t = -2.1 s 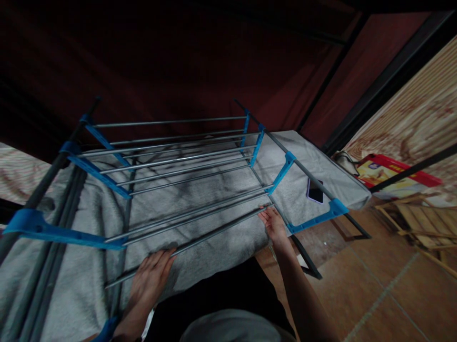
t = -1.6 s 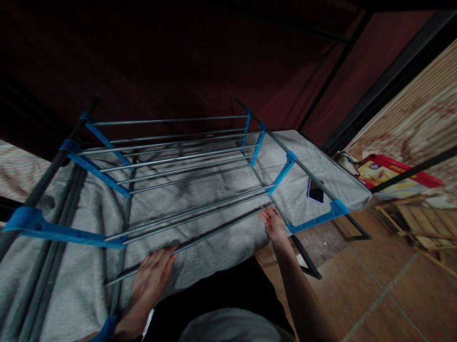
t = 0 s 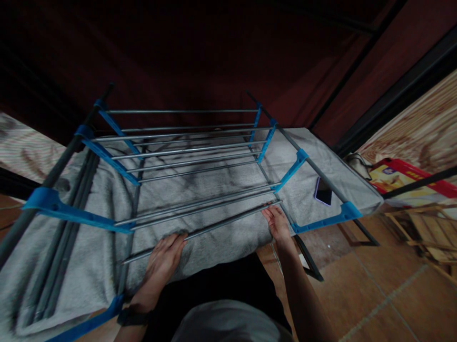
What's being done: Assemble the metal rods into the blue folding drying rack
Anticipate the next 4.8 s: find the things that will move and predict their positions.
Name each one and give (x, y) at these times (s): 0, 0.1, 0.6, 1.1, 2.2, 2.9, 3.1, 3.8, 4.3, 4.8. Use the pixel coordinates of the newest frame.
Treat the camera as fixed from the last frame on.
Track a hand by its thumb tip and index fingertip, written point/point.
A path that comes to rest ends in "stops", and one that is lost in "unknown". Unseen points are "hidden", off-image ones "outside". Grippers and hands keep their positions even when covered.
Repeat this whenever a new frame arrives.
left hand: (184, 244)/(187, 236) (185, 243)/(187, 236) (185, 243)/(187, 236) (186, 243)/(188, 234) (198, 240)/(204, 232) (199, 240)/(209, 232) (198, 242)/(210, 232) (189, 245)/(201, 233) (189, 244)/(202, 232) (191, 242)/(203, 233)
right hand: (269, 207)/(274, 210) (269, 207)/(274, 210) (269, 206)/(273, 211) (269, 206)/(272, 210) (268, 206)/(271, 210) (258, 214)/(261, 213) stops

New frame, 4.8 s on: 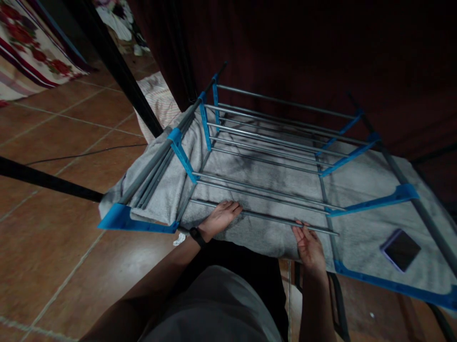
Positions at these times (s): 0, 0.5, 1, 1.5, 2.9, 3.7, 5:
left hand: (232, 214)/(242, 212) (233, 213)/(243, 211) (234, 211)/(240, 208) (229, 208)/(232, 206) (197, 194)/(191, 190) (189, 187)/(190, 190) (198, 188)/(198, 192)
right hand: (304, 227)/(306, 228) (305, 225)/(306, 230) (309, 224)/(308, 223) (325, 227)/(326, 226) (330, 237)/(332, 236) (331, 230)/(332, 233) unknown

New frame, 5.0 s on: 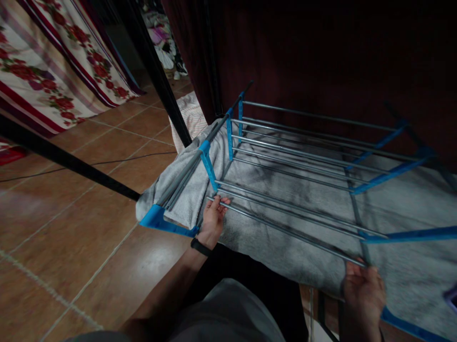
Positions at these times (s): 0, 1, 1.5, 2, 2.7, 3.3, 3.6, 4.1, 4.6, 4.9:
silver metal rod: (270, 223) (272, 225) (271, 224) (276, 223) (277, 223) (280, 225) (286, 228) (273, 225) (268, 221) (267, 219)
left hand: (220, 195)/(219, 199) (232, 201)/(230, 204) (235, 204)/(231, 204) (236, 203)/(233, 204) (235, 205)/(233, 203) (245, 210)/(244, 205) (260, 220)/(257, 215) (272, 227)/(270, 222) (280, 226)/(278, 222) (286, 228)/(284, 223)

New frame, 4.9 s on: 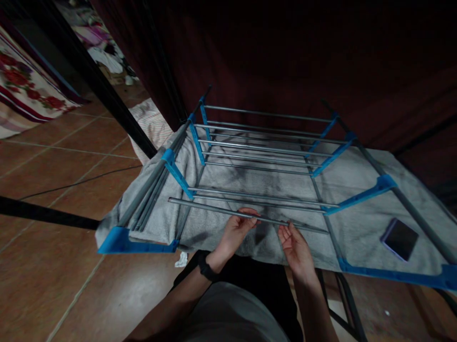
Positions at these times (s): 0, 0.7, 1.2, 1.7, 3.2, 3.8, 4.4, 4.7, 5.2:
silver metal rod: (244, 216) (237, 209) (225, 206) (223, 207) (287, 109) (302, 162) (269, 212) (270, 219) (263, 220)
left hand: (260, 219)/(258, 216) (254, 211)/(249, 204) (257, 213)/(251, 204) (259, 214)/(252, 203) (261, 215)/(265, 208) (241, 210)/(247, 204) (225, 221)/(242, 211) (226, 225)/(244, 214) (230, 226)/(246, 217)
right hand: (289, 224)/(290, 225) (295, 225)/(297, 228) (291, 223)/(292, 224) (283, 224)/(281, 226) (259, 233)/(254, 226) (277, 226)/(272, 220) (291, 224)/(289, 217) (294, 223)/(293, 220) (302, 226)/(303, 224)

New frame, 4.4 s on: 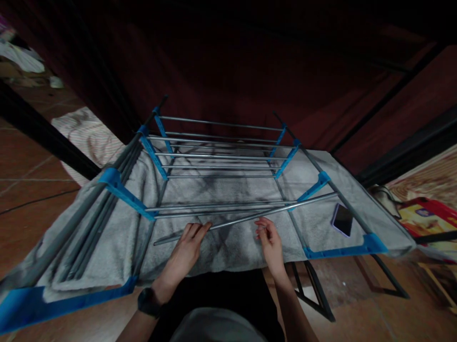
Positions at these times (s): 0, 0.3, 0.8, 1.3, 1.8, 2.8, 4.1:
silver metal rod: (241, 220) (242, 227) (235, 229) (237, 232) (237, 232) (231, 231) (230, 230)
left hand: (195, 240)/(213, 224) (197, 244)/(216, 228) (202, 244)/(218, 230) (203, 243)/(216, 234) (204, 244)/(215, 234) (196, 240)/(200, 235) (184, 240)/(185, 236)
right hand: (261, 227)/(259, 221) (263, 227)/(263, 224) (270, 228)/(272, 226) (271, 227)/(273, 229) (271, 227)/(272, 230) (270, 227)/(271, 228) (277, 223)/(279, 229)

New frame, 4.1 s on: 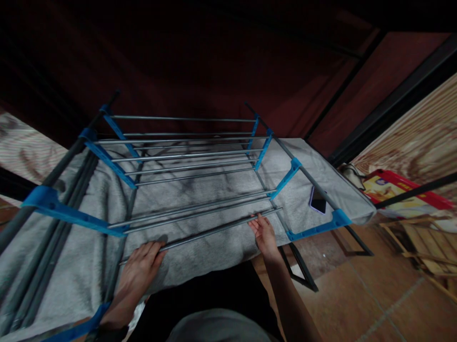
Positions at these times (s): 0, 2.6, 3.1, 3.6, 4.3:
silver metal rod: (213, 231) (225, 211) (221, 210) (214, 211) (212, 210)
right hand: (259, 215)/(261, 220) (261, 192)/(262, 193) (261, 190)/(261, 191) (262, 191)/(264, 191) (271, 190)/(271, 190)

